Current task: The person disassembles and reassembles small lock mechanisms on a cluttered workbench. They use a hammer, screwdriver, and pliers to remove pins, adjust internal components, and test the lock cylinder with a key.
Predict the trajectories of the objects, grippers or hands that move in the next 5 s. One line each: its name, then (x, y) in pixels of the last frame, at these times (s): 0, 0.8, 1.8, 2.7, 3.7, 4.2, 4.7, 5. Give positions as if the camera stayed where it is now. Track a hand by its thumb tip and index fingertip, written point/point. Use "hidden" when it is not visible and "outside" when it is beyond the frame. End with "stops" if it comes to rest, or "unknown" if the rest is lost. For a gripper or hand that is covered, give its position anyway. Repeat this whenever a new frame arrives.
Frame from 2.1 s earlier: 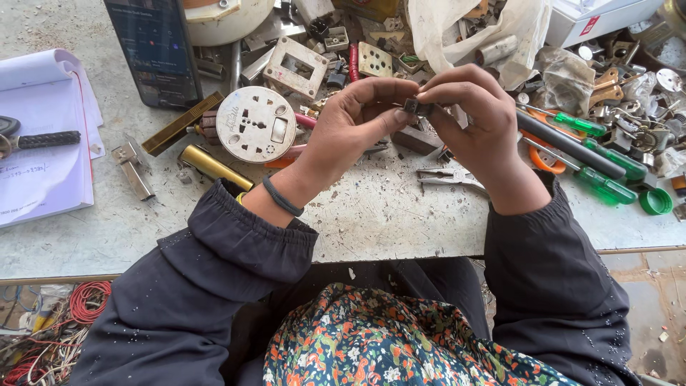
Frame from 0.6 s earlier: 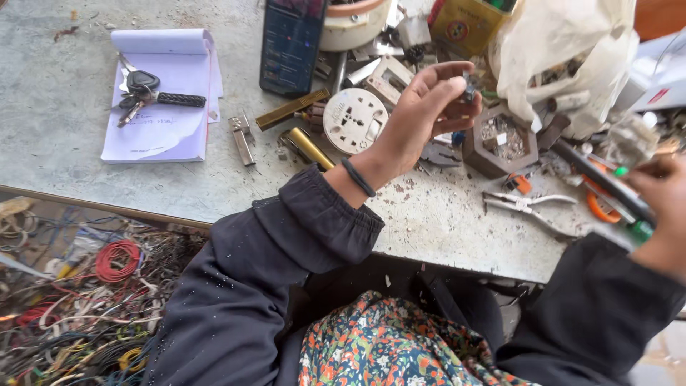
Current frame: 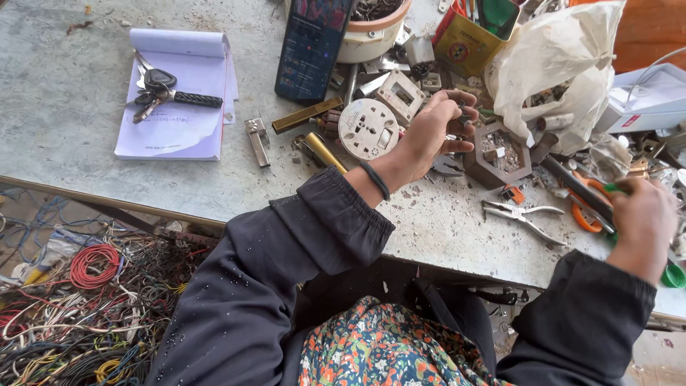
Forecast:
small black component with metal screw: (459, 112) (461, 84) (418, 81) (441, 78) (446, 95) (450, 98) (453, 103) (450, 104)
small green-handled screwdriver: (611, 188) (487, 125) (486, 130) (493, 129) (490, 123) (484, 132) (498, 126) (496, 134)
left hand: (455, 110)/(471, 102) (465, 95)/(466, 91) (415, 80)/(435, 61) (432, 78)/(442, 69) (442, 92)/(450, 86) (443, 93)/(451, 87) (447, 96)/(453, 92) (446, 99)/(454, 94)
right hand: (619, 195)/(621, 189) (488, 131)/(493, 117) (481, 142)/(478, 119) (488, 142)/(481, 114) (488, 146)/(479, 119) (482, 139)/(475, 129) (493, 147)/(492, 122) (486, 143)/(488, 127)

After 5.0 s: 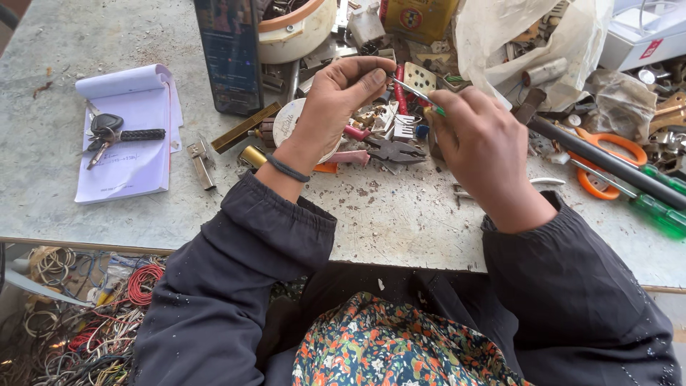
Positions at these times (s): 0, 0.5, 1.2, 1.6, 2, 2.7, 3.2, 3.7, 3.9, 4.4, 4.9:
small green-handled screwdriver: (434, 106) (431, 97) (441, 106) (446, 104) (441, 104) (448, 102) (441, 105) (444, 109) (446, 103) (441, 109) (434, 111)
right hand: (436, 116)/(435, 97) (438, 111)/(434, 93) (436, 113)/(448, 92) (436, 116)/(454, 89) (441, 114)/(448, 95) (447, 111)/(458, 85) (444, 115)/(452, 98) (442, 118)/(453, 101) (447, 112)/(457, 98) (441, 117)/(449, 99) (432, 119)/(444, 109)

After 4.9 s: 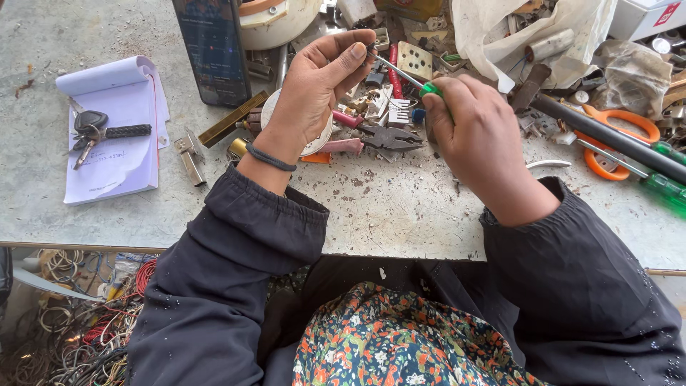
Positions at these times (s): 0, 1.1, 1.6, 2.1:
small green-handled screwdriver: (427, 89) (433, 87) (438, 80) (437, 86)
right hand: (424, 98)/(437, 86) (432, 92)/(438, 76) (438, 88)/(443, 73) (430, 95)/(435, 72)

